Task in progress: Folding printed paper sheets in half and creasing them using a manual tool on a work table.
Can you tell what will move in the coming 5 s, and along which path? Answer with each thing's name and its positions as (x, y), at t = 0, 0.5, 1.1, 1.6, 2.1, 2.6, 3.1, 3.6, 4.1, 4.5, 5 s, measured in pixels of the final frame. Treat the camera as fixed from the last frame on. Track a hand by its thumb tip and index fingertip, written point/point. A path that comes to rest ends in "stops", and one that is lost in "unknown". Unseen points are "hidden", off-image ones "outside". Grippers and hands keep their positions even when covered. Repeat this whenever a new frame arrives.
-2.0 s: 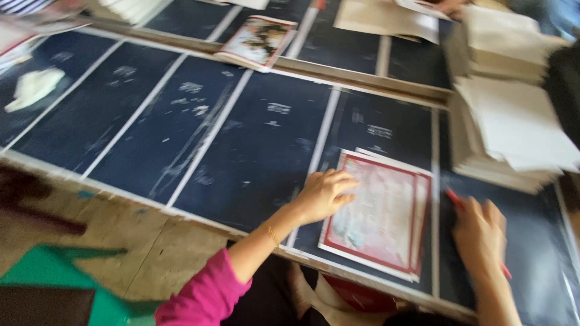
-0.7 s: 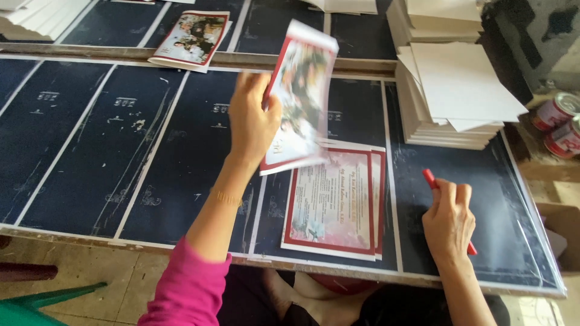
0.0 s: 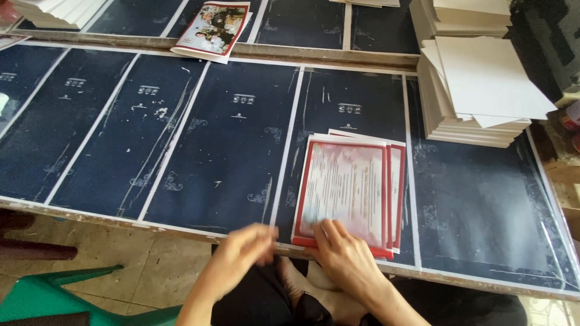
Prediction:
red creasing tool: (343, 248) (358, 275) (552, 244) (553, 109) (518, 161) (427, 242) (427, 240) (427, 239) (459, 308) (430, 278) (403, 236)
red-bordered folded printed sheet: (343, 190) (346, 206) (391, 197) (389, 199) (395, 198) (395, 198) (395, 198) (395, 198) (392, 209) (405, 201) (354, 176)
white cardboard insert: (491, 77) (491, 77) (491, 77) (485, 76) (438, 87) (352, 184) (345, 192) (346, 192) (342, 199) (354, 195) hidden
left hand: (271, 241)/(280, 239) (302, 245)/(309, 234) (304, 207)/(302, 184) (304, 212)/(308, 190) (319, 198)/(323, 180) (304, 217)/(306, 192) (305, 218)/(310, 189) (311, 228)/(314, 196) (305, 231)/(314, 198) (313, 220)/(322, 192) (309, 202)/(315, 177)
right hand: (308, 248)/(318, 233) (338, 263)/(341, 269) (522, 232)/(526, 241) (498, 108)/(547, 109) (474, 150)/(498, 139) (386, 234)/(398, 226) (386, 235)/(395, 221) (395, 230)/(394, 221) (427, 299)/(411, 282) (418, 267)/(408, 245) (360, 230)/(364, 204)

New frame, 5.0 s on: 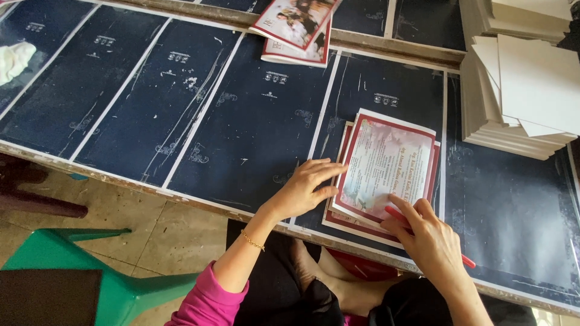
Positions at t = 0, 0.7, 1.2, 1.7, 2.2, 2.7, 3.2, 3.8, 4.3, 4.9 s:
red creasing tool: (430, 236) (437, 230) (435, 151) (426, 142) (438, 250) (463, 231) (453, 243) (370, 230) (386, 228) (433, 239)
red-bordered folded printed sheet: hidden hidden hidden hidden (331, 40) (337, 32) (380, 174) (377, 179) (391, 184) (411, 182)
left hand: (336, 190)/(345, 166) (337, 210)/(344, 181) (339, 208)/(344, 186) (337, 208)/(342, 187) (327, 163)/(329, 167) (313, 65)/(304, 58) (362, 195)/(359, 168) (330, 196)/(330, 180) (347, 203)/(344, 193) (373, 216)/(371, 200)
right hand: (385, 225)/(391, 199) (423, 229)/(406, 206) (407, 138)/(406, 132) (402, 134)/(400, 124) (418, 236)/(403, 222) (442, 214)/(441, 202) (433, 217)/(431, 202) (345, 221)/(348, 221) (361, 229)/(388, 240) (417, 222)/(421, 231)

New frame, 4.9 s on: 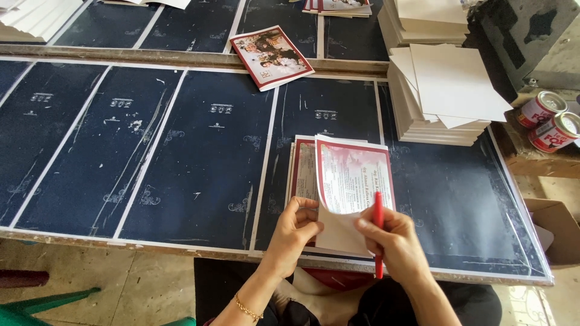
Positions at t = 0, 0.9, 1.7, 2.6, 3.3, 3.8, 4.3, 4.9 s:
red creasing tool: (379, 235) (521, 116) (405, 202) (401, 231) (401, 231) (402, 230) (416, 313) (379, 246)
red-bordered folded printed sheet: (355, 186) (366, 198) (376, 198) (376, 198) (376, 198) (376, 198) (372, 204) (329, 178)
white cardboard insert: (456, 81) (453, 81) (341, 155) (323, 196) (324, 196) (324, 196) (325, 204) (290, 191)
left hand: (321, 224)/(318, 210) (280, 226)/(282, 203) (292, 202)/(293, 181) (283, 221)/(283, 192) (296, 235)/(296, 202) (296, 236)/(295, 203) (288, 240)/(296, 212) (279, 207)/(284, 186)
right hand: (363, 223)/(368, 230) (467, 107)/(515, 104) (382, 211)/(391, 202) (364, 231)/(373, 217) (366, 229)/(365, 211) (368, 224)/(365, 208) (390, 311)/(380, 294) (347, 238)/(349, 213)

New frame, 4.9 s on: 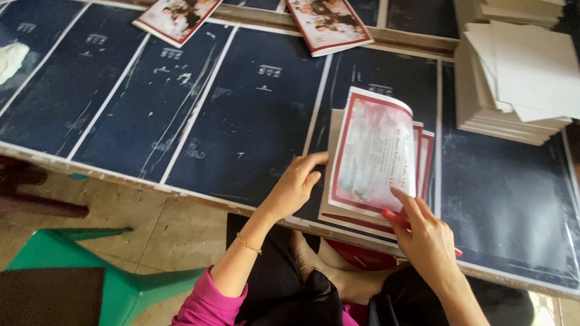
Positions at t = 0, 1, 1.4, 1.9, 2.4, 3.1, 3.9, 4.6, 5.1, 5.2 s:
red creasing tool: (420, 233) (417, 226) (411, 230) (435, 169) (356, 129) (436, 208) (460, 230) (430, 184) (436, 193) (436, 192)
stack of red-bordered folded cards: hidden hidden hidden hidden hidden hidden (383, 195) (410, 153) (377, 164) (377, 164)
red-bordered folded printed sheet: (373, 156) (368, 162) (369, 162) (376, 177) (376, 177) (376, 177) (395, 187) (409, 155) (378, 161) (378, 161)
red-bordered folded printed sheet: hidden (241, 17) (241, 17) (241, 17) (241, 17) (241, 17) (241, 17) (241, 17) (241, 17) (195, 1)
left hand: (319, 177)/(328, 157) (329, 205)/(331, 179) (330, 206)/(336, 173) (334, 210)/(339, 185) (332, 209)/(336, 186) (329, 208)/(341, 181) (354, 169)/(342, 151) (362, 156)/(348, 125) (261, 74)/(263, 68) (255, 57)/(258, 51)
right hand: (386, 219)/(392, 194) (374, 213)/(377, 197) (380, 226)/(383, 212) (409, 152)/(403, 151) (336, 119)/(332, 117) (413, 194)/(395, 181) (439, 194)/(445, 207) (414, 178)/(430, 189) (408, 189)/(434, 200) (411, 187)/(436, 199)

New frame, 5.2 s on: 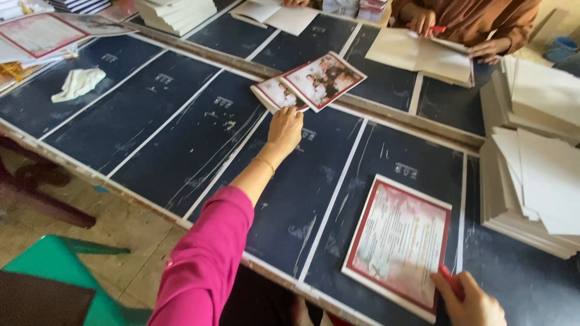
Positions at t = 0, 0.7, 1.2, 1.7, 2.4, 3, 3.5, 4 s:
red creasing tool: (458, 290) (452, 295) (465, 296) (385, 290) (397, 288) outside outside outside
red-bordered folded printed sheet: (278, 94) (261, 167) (409, 228) (426, 253) (420, 250) (445, 259) (451, 266) (444, 263)
white cardboard insert: (553, 179) (553, 179) (553, 179) (553, 179) (553, 179) (553, 179) (560, 185) outside
left hand: (295, 122)/(299, 117) (236, 170)/(216, 145) (369, 223)/(360, 194) (344, 235)/(345, 217) (359, 248)/(358, 239) (338, 247)/(345, 227) (343, 260)/(353, 244) (354, 247)/(357, 248)
right hand: (431, 278)/(457, 297) (428, 279)/(449, 293) (445, 280)/(451, 272) (362, 275)/(363, 266) (380, 276)/(386, 281) outside (579, 216)/outside outside

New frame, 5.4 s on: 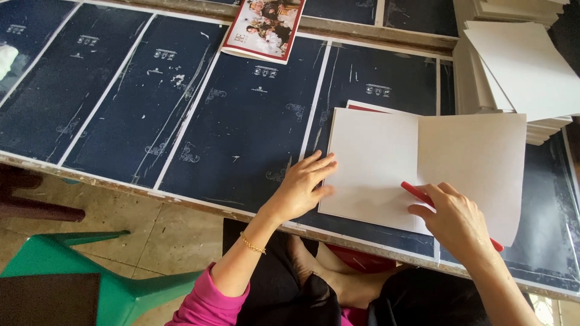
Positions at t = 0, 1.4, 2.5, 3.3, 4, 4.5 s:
red creasing tool: (451, 216) (408, 195) (428, 221) (419, 122) (450, 161) (471, 205)
red-bordered folded printed sheet: (420, 175) (377, 157) (378, 164) stops
left hand: (330, 190)/(337, 165) (339, 186)/(342, 160) (336, 192)/(341, 164) (339, 191)/(342, 167) (335, 191)/(343, 165) (291, 58)/(271, 66)
right hand: (412, 206)/(419, 198) (373, 203)/(385, 173) (400, 205)/(395, 197) (391, 115)/(391, 112) (430, 148)/(425, 145) (451, 184)/(451, 171)

